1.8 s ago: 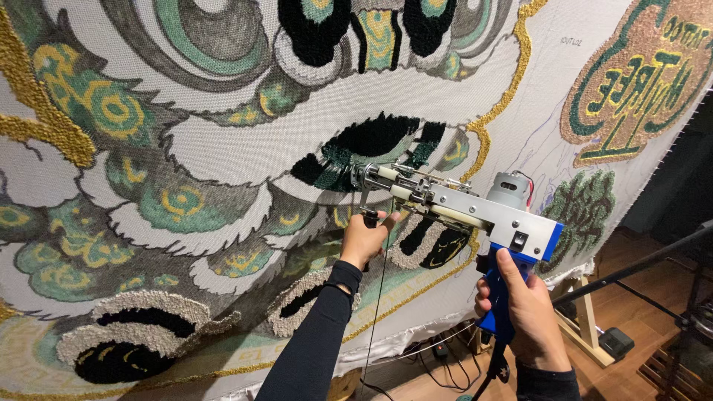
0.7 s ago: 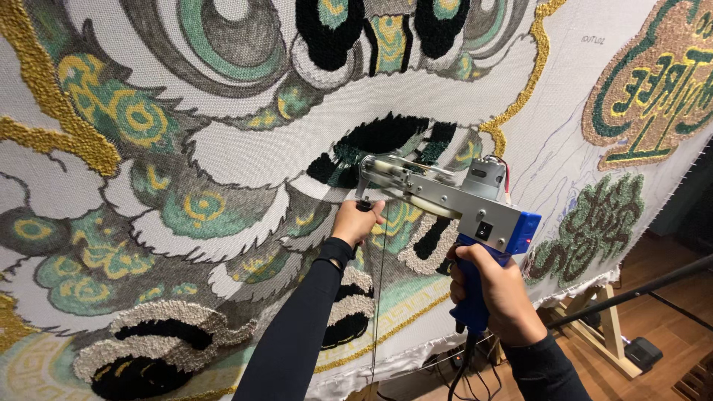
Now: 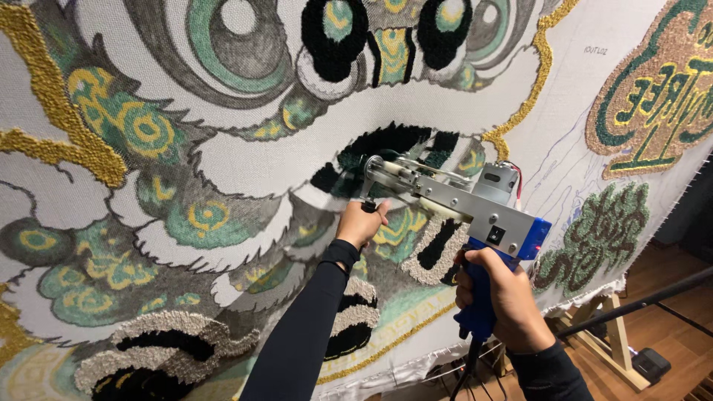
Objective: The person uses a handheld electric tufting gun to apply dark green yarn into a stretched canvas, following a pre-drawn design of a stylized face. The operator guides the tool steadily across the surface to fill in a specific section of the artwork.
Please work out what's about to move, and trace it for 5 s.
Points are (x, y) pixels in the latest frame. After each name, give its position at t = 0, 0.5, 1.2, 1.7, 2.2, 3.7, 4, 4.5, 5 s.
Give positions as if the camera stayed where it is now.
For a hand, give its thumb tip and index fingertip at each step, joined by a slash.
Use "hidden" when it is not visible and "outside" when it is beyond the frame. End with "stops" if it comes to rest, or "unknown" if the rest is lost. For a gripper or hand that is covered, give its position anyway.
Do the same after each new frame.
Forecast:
blue and silver electric tufting gun: (468, 211) (471, 212) (524, 216) (535, 225) (517, 228) (470, 210) (475, 208) (482, 207) (521, 225)
left hand: (389, 202)/(380, 225) (391, 202)/(384, 225) (428, 221)/(432, 223) (432, 229)/(431, 232) (421, 241)/(423, 246) (396, 212)/(393, 218) (399, 206)/(394, 212) (407, 209)/(403, 204) (428, 225)/(427, 222)
right hand: (471, 254)/(461, 261) (475, 255)/(460, 263) (554, 269)/(516, 263) (567, 279)/(524, 271) (545, 278)/(507, 273) (480, 256)/(471, 262) (486, 253)/(472, 260) (492, 252)/(478, 258) (551, 267)/(519, 273)

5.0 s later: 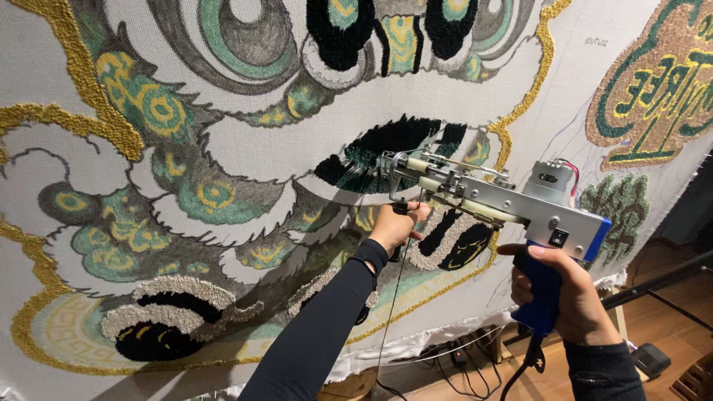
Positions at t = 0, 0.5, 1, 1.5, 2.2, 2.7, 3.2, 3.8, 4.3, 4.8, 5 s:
blue and silver electric tufting gun: (514, 209) (536, 213) (512, 215) (505, 213) (471, 200) (463, 196) (469, 190) (470, 190) (490, 192) (537, 204) (535, 206)
left hand: (426, 209)/(426, 206) (433, 213)/(423, 216) (419, 227)/(421, 232) (408, 231)/(410, 234) (400, 208)/(393, 215) (389, 197)/(388, 199) (393, 188)/(388, 200) (393, 187)/(389, 193) (414, 196)/(411, 191) (433, 210)/(431, 214) (434, 211)/(431, 216)
right hand: (537, 248)/(508, 254) (562, 259)/(518, 256) (539, 257)/(502, 259) (529, 252)/(494, 254) (484, 238)/(462, 244) (466, 230)/(456, 245) (473, 225)/(459, 241) (475, 224)/(453, 234) (505, 228)/(475, 233) (563, 247)/(520, 249) (560, 248)/(518, 250)

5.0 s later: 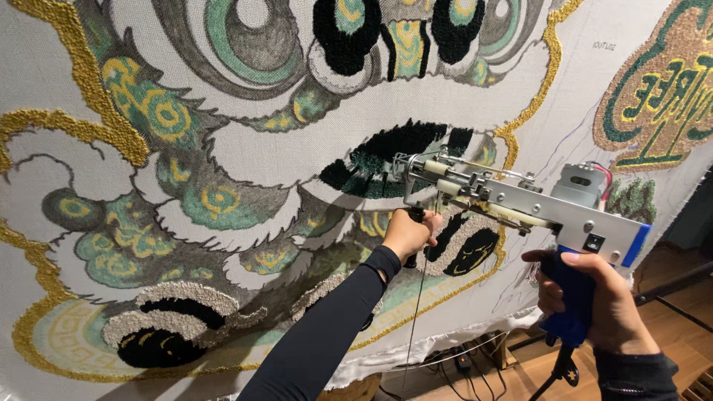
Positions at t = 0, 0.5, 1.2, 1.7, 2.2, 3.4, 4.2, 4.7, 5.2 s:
blue and silver electric tufting gun: (544, 213) (521, 217) (504, 209) (479, 203) (476, 199) (532, 207) (526, 217) (505, 211) (474, 204)
left hand: (440, 217)/(437, 222) (429, 229)/(428, 233) (422, 221)/(418, 222) (408, 207)/(404, 213) (405, 200)/(403, 202) (437, 214)/(437, 216) (441, 227)/(437, 229) (430, 218)/(423, 220) (403, 209)/(400, 211)
right hand: (571, 256)/(527, 258) (547, 256)/(513, 261) (525, 247)/(496, 255) (489, 237)/(465, 247) (484, 234)/(469, 250) (559, 249)/(517, 249) (551, 257)/(511, 258) (523, 247)/(492, 251) (478, 238)/(460, 253)

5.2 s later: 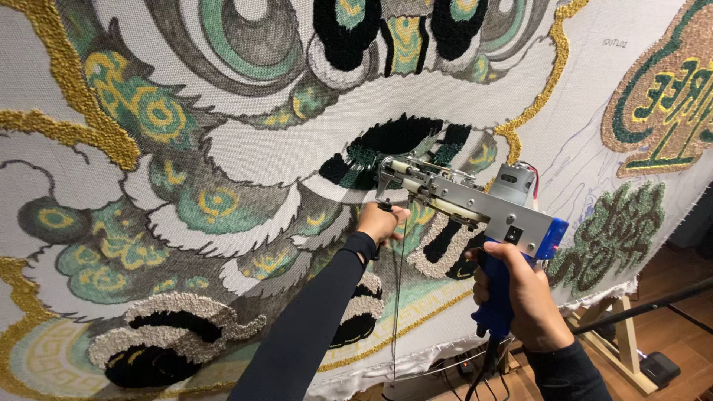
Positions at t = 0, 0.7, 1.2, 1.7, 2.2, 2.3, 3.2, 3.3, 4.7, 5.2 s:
blue and silver electric tufting gun: (482, 208) (483, 200) (508, 204) (562, 219) (538, 224) (537, 224) (485, 211) (486, 209) (547, 217) (549, 226)
left hand: (406, 212)/(402, 213) (407, 199)/(402, 202) (428, 206)/(421, 199) (450, 218)/(449, 221) (447, 231)/(440, 232) (447, 230)/(441, 234) (413, 211)/(409, 214) (411, 207)/(408, 211) (444, 221)/(440, 223) (448, 233)/(439, 239)
right hand: (491, 246)/(470, 261) (490, 237)/(473, 253) (524, 245)/(490, 249) (594, 268)/(543, 262) (569, 269)/(526, 267) (569, 268)/(527, 266) (494, 250)/(476, 257) (492, 246)/(477, 260) (577, 262)/(532, 264) (581, 269)/(534, 271)

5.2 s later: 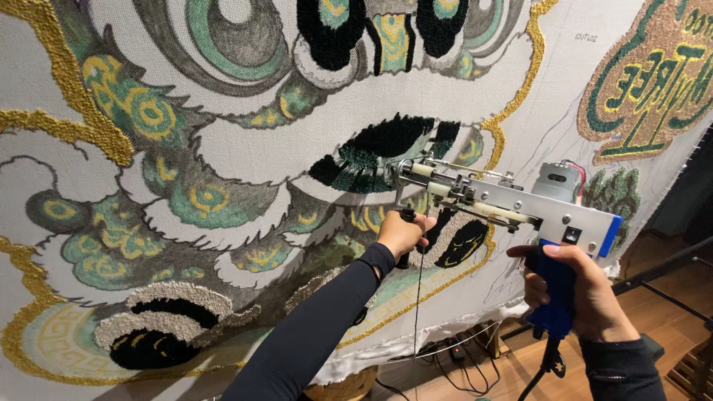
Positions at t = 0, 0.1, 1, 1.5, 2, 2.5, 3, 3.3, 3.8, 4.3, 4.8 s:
blue and silver electric tufting gun: (525, 211) (520, 212) (506, 210) (502, 208) (527, 221) (512, 214) (503, 214) (502, 213) (501, 213) (498, 212) (479, 202)
left hand: (433, 222)/(425, 227) (431, 223)/(421, 228) (425, 220)/(415, 231) (423, 218)/(415, 224) (373, 177)/(369, 171) (369, 165)/(367, 165) (366, 164)/(365, 164) (366, 164)/(364, 163) (366, 164)/(364, 165) (364, 163)/(364, 164) (368, 193)/(366, 202)
right hand: (552, 249)/(511, 253) (546, 250)/(505, 253) (530, 246)/(495, 252) (525, 243)/(497, 252) (556, 257)/(518, 261) (539, 254)/(501, 256) (528, 251)/(492, 257) (527, 251)/(493, 258) (527, 252)/(490, 257) (522, 250)/(486, 254) (497, 238)/(472, 245)

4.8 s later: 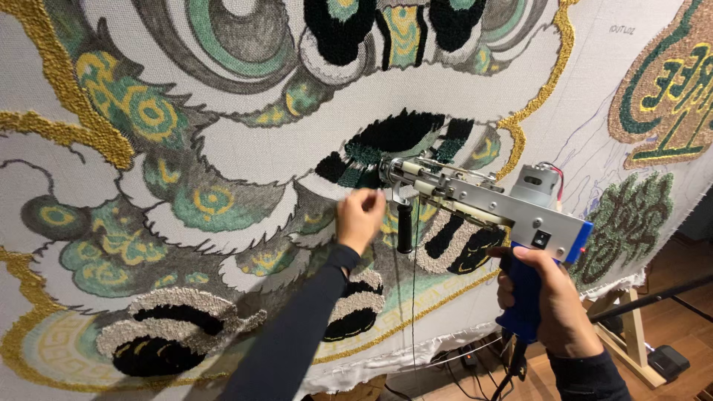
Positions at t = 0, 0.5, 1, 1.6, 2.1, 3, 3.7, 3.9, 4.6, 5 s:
blue and silver electric tufting gun: (502, 211) (492, 205) (489, 203) (491, 197) (492, 196) (551, 216) (557, 221) (535, 225) (528, 226) (523, 222)
left hand: (381, 196)/(379, 205) (395, 214)/(393, 216) (392, 209)/(384, 214) (394, 203)/(385, 213) (394, 203)/(385, 213) (448, 223)/(449, 220) (451, 232)/(448, 230) (440, 237)/(441, 235) (434, 244)/(434, 245) (434, 240)/(430, 240)
right hand: (523, 251)/(494, 257) (501, 243)/(478, 251) (494, 241)/(478, 259) (496, 233)/(480, 251) (499, 233)/(475, 248) (582, 266)/(536, 268) (587, 269)/(539, 271) (566, 269)/(525, 273) (558, 269)/(517, 273) (549, 262)/(510, 268)

